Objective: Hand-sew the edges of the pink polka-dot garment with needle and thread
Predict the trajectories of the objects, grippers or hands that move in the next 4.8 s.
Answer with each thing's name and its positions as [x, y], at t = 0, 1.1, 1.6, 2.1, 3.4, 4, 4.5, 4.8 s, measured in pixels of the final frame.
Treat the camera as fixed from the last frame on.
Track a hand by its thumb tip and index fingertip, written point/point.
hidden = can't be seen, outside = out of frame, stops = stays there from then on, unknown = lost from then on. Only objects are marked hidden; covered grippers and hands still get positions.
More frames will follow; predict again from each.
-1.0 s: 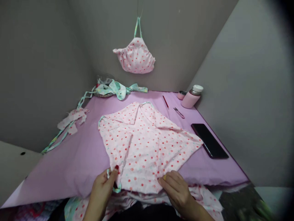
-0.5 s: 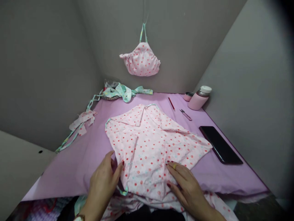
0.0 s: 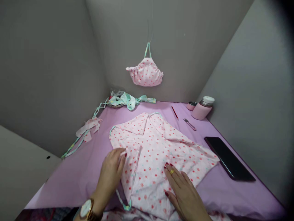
pink polka-dot garment: [154, 163] [154, 163] [154, 163] [154, 163] [153, 156] [153, 156] [153, 157] [155, 160]
needle with white thread: hidden [164, 165] [175, 156] [227, 158] [213, 160] [207, 164] [196, 164] [201, 163]
left hand: [125, 155]/[126, 149] [171, 184]/[171, 169] [127, 138]/[131, 139] [131, 135]/[133, 125] [175, 213]/[182, 207] [165, 205]/[182, 201] outside [118, 200]/[122, 200]
right hand: [169, 188]/[165, 170] [170, 166]/[166, 167] unknown

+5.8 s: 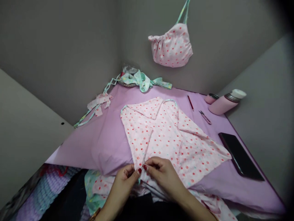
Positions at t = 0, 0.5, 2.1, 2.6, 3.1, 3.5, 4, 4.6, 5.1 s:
needle with white thread: [143, 165] [153, 167] [219, 156] [234, 155] [216, 165] [143, 167] [139, 163] [140, 162] [137, 161]
left hand: [143, 169]/[145, 170] [135, 165]/[135, 159] [160, 116]/[164, 117] [188, 104]/[194, 99] [133, 164]/[130, 172] [146, 168]/[149, 172] [146, 170]/[147, 175] [145, 170]/[148, 172] [143, 169]/[146, 173]
right hand: [144, 168]/[142, 172] [154, 162]/[154, 167] unknown

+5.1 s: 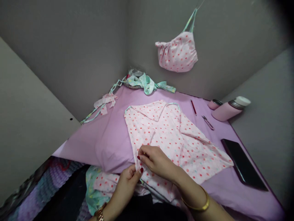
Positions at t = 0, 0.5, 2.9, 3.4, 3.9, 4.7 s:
needle with white thread: [140, 160] [141, 164] hidden [220, 206] [140, 161] [143, 149]
left hand: [145, 168]/[147, 173] [145, 168]/[146, 173] [146, 168]/[148, 163] [146, 168]/[149, 165] [145, 168]/[146, 171] [144, 165]/[147, 168]
right hand: [142, 157]/[141, 161] [145, 168]/[145, 174] unknown

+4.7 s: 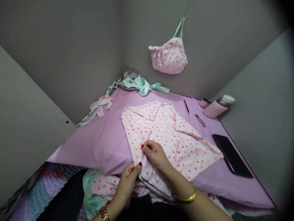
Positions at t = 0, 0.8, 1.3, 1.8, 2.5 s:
needle with white thread: [142, 148] [187, 113] [189, 114] [147, 157] [158, 131]
right hand: [141, 147]/[144, 152] [186, 111]/[188, 114] [192, 113]/[190, 113] [149, 159]/[150, 162] [162, 135]/[160, 136]

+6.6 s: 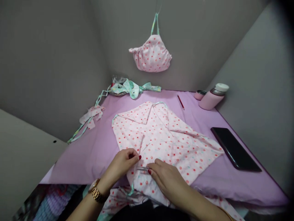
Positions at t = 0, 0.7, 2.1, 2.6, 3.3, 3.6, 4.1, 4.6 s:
needle with white thread: [143, 152] [136, 157] [136, 157] [135, 154] [142, 152] [141, 150] [147, 147] [159, 158]
pink thread snips: [147, 170] [143, 174] [143, 173] [162, 145] [201, 120] stops
left hand: [139, 156]/[137, 161] [136, 154]/[134, 157] [136, 153]/[135, 157] [137, 153]/[133, 159] [139, 153]/[135, 160] [137, 150]/[132, 155] [139, 162]/[140, 167] [160, 155]/[161, 160]
right hand: [151, 171]/[149, 174] [147, 175]/[145, 175] [146, 174]/[143, 176] [166, 147]/[162, 146] [172, 129]/[168, 129] [152, 146]/[150, 147] [156, 144]/[155, 146] [161, 166]/[160, 170]

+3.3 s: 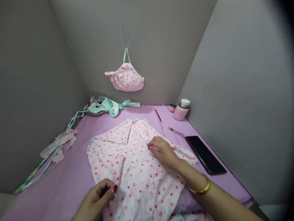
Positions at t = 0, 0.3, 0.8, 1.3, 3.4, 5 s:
pink polka-dot garment: [138, 169] [138, 169] [138, 169] [138, 169] [138, 169] [126, 157]
needle with white thread: [120, 183] [120, 181] [126, 176] [136, 190] hidden [211, 155]
left hand: [116, 186]/[113, 196] [113, 184]/[108, 191] [117, 198]/[119, 205] [139, 183]/[142, 189] outside unknown
right hand: [151, 147]/[148, 148] [132, 171]/[131, 172] [137, 168]/[136, 171] [142, 196]/[141, 202] unknown

